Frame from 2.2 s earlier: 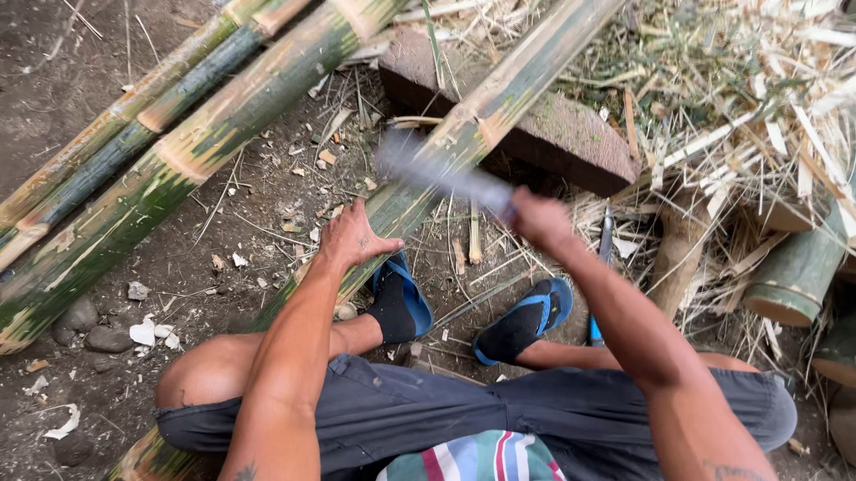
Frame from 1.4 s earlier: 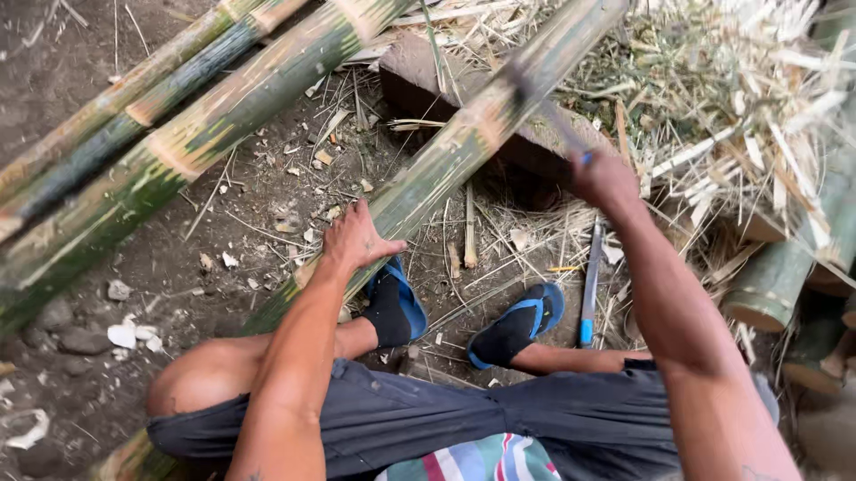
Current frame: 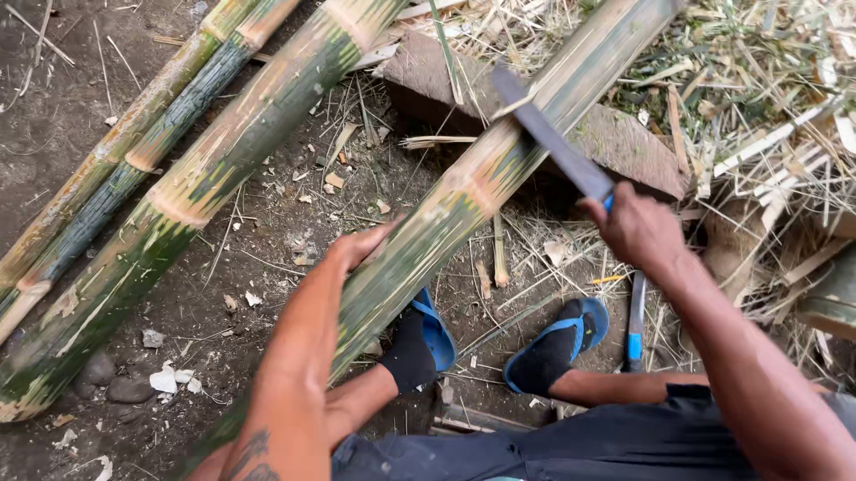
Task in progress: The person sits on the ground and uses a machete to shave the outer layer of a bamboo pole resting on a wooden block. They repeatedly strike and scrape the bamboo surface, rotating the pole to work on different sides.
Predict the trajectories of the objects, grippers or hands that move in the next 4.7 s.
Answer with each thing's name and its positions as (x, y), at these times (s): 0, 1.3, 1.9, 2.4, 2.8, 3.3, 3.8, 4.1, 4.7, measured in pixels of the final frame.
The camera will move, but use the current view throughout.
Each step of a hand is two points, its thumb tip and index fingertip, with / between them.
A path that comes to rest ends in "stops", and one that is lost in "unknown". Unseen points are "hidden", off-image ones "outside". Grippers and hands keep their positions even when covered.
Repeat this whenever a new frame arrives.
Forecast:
machete with blue and black handle: (564, 155) (511, 169) (665, 93) (657, 149) (511, 218) (525, 200) (493, 236) (540, 201) (523, 209)
thick green bamboo pole, partly shaved: (415, 251) (433, 193) (458, 219) (452, 248) (447, 239) (448, 238) (436, 243) stops
left hand: (400, 215)/(407, 238) (448, 227)/(419, 167) (453, 259)/(427, 197) (446, 291)/(428, 209) (457, 281)/(408, 216) (453, 286)/(408, 219) (443, 279)/(402, 223) (443, 280)/(402, 219) (441, 276)/(406, 228)
right hand: (586, 203)/(619, 203) (561, 202)/(589, 198) (699, 130)/(724, 141) (637, 225)/(669, 222) (564, 268)/(587, 267) (555, 262)/(583, 265) (548, 269)/(578, 264) (576, 254)/(597, 260) (574, 242)/(592, 241)

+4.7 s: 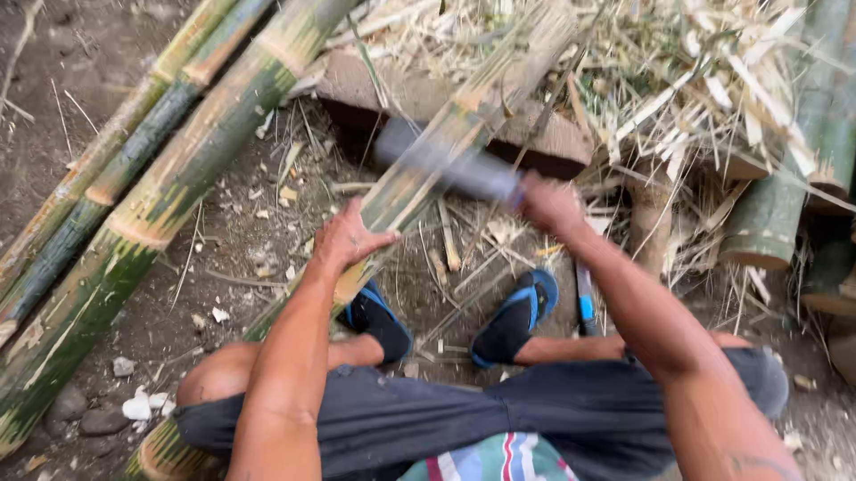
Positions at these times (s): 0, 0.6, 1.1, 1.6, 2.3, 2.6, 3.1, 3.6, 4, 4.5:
machete with blue and black handle: (461, 170) (504, 122) (542, 66) (554, 65) (586, 83) (530, 118) (491, 137) (539, 108) (487, 130) (540, 113)
right hand: (509, 189)/(527, 187) (524, 165)/(543, 170) (539, 128)/(556, 134) (556, 101)/(574, 119) (584, 140)/(601, 146) (547, 169)/(572, 163) (509, 188)/(534, 193) (545, 151)/(566, 157) (517, 180)/(542, 183) (551, 164)/(576, 171)

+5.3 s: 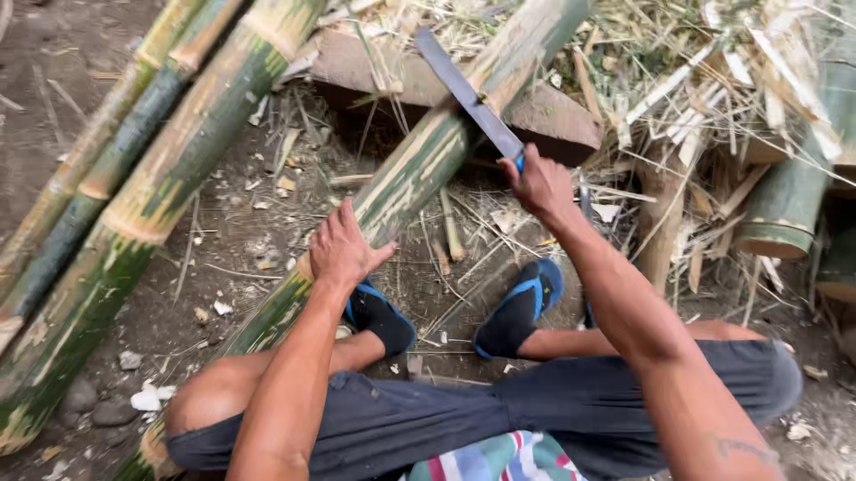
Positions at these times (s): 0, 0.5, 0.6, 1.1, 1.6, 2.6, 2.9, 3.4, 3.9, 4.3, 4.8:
machete with blue and black handle: (484, 115) (474, 144) (593, 83) (485, 118) (471, 134) (493, 63) (463, 81) (533, 37) (559, 31) (488, 58) (491, 50)
thick green bamboo pole, partly shaved: (385, 206) (384, 202) (381, 202) (370, 191) stops
left hand: (391, 248)/(340, 194) (394, 245)/(342, 192) (391, 247)/(340, 193) (375, 231)/(332, 179) (372, 227)/(330, 179) (372, 234)/(320, 180) stops
right hand: (494, 163)/(521, 162) (530, 169)/(553, 169) (585, 119)/(598, 135) (512, 171)/(532, 164) (512, 183)/(530, 169) (505, 111)/(509, 98) (485, 124)/(487, 117) (519, 79)/(527, 77) (527, 63)/(524, 83) (520, 68)/(528, 57) (499, 92)/(507, 92)

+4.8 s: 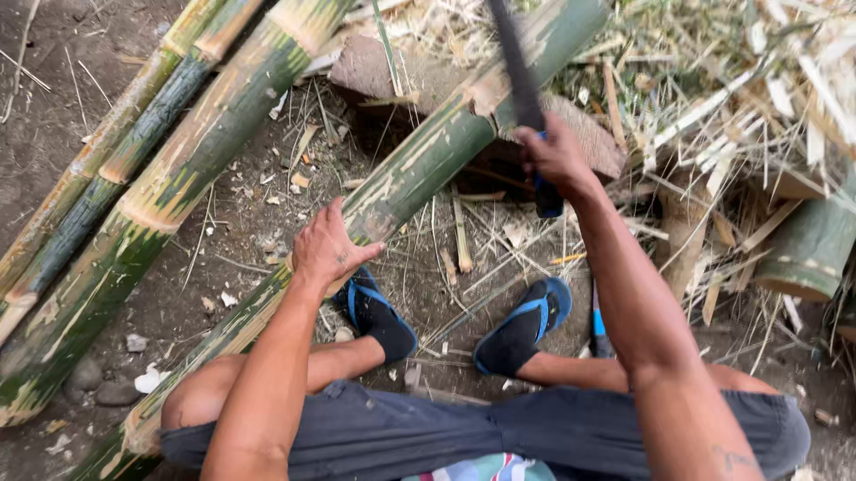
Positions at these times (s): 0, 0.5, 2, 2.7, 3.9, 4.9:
machete with blue and black handle: (520, 80) (508, 78) (605, 72) (543, 139) (599, 131) (495, 183)
thick green bamboo pole, partly shaved: (376, 207) (375, 205) (380, 197) (391, 236) (412, 225) (418, 226)
left hand: (380, 248)/(335, 191) (380, 248)/(336, 193) (384, 250)/(339, 193) (380, 265)/(373, 223) (413, 271)/(370, 210) (423, 274)/(376, 216)
right hand: (525, 123)/(532, 123) (510, 152)/(526, 118) (627, 117)/(633, 135) (557, 201)/(585, 199) (601, 190)/(620, 203) (532, 236)/(554, 233)

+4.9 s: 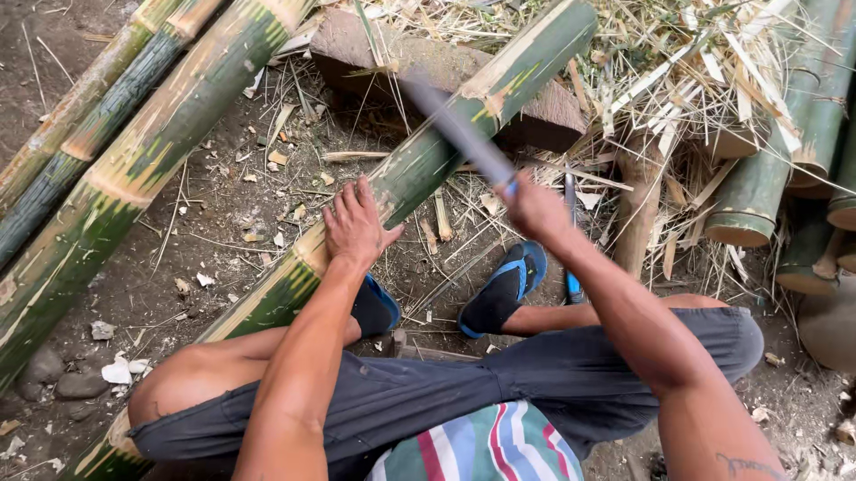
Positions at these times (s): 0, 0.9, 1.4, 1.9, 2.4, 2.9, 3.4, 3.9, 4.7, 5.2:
machete with blue and black handle: (471, 142) (621, 81) (476, 129) (450, 152) (511, 124) (434, 175) (568, 80) (491, 119) (589, 76) (474, 134)
thick green bamboo pole, partly shaved: (397, 184) (396, 188) (386, 180) (382, 176) (383, 172) (379, 184) (385, 176) stops
left hand: (404, 233)/(356, 175) (402, 234)/(356, 174) (390, 226)/(341, 166) (387, 219)/(339, 165) (386, 215)/(338, 162) (383, 211)/(341, 163) (382, 212)/(341, 169) (381, 207)/(343, 169) (392, 213)/(352, 152) (389, 216)/(344, 159)
right hand: (507, 189)/(525, 188) (611, 128)/(618, 151) (508, 184)/(522, 188) (490, 202)/(512, 195) (532, 169)/(546, 178) (475, 202)/(496, 185) (549, 129)/(563, 145) (501, 169)/(524, 175) (591, 134)/(609, 145) (517, 175)/(533, 177)

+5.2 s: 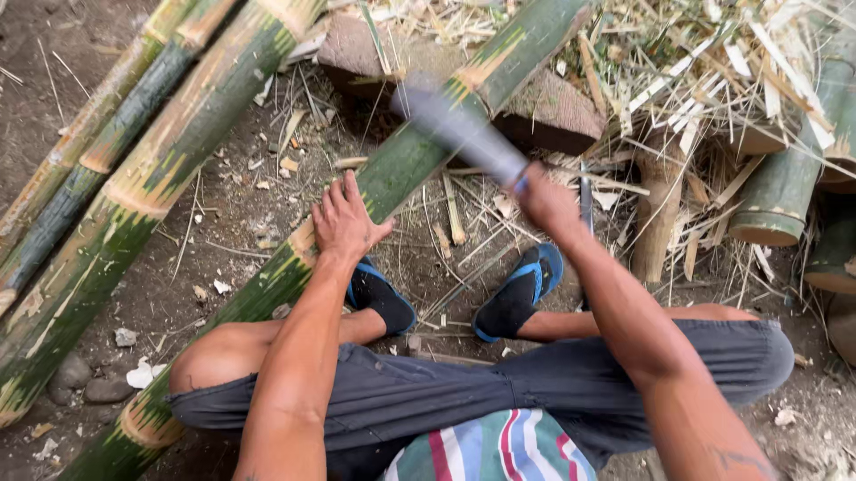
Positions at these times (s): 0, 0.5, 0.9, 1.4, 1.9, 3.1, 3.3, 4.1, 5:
machete with blue and black handle: (475, 139) (496, 131) (601, 69) (471, 126) (462, 130) (459, 130) (459, 143) (524, 93) (537, 52)
thick green bamboo pole, partly shaved: (389, 179) (391, 188) (388, 179) (381, 174) (381, 175) (381, 180) (381, 177) (377, 174) (373, 172)
left hand: (392, 224)/(345, 170) (393, 221)/(345, 167) (391, 224)/(344, 168) (386, 220)/(340, 163) (386, 220)/(342, 167) (388, 229)/(337, 171) (385, 227)/(335, 173) (385, 223)/(337, 171) (377, 206)/(332, 158)
right hand: (519, 179)/(536, 180) (506, 179)/(529, 180) (584, 123)/(586, 146) (497, 183)/(517, 189) (497, 173)/(522, 166) (487, 181)/(510, 182) (504, 173)/(527, 173) (538, 139)/(560, 145) (532, 99)/(548, 113)

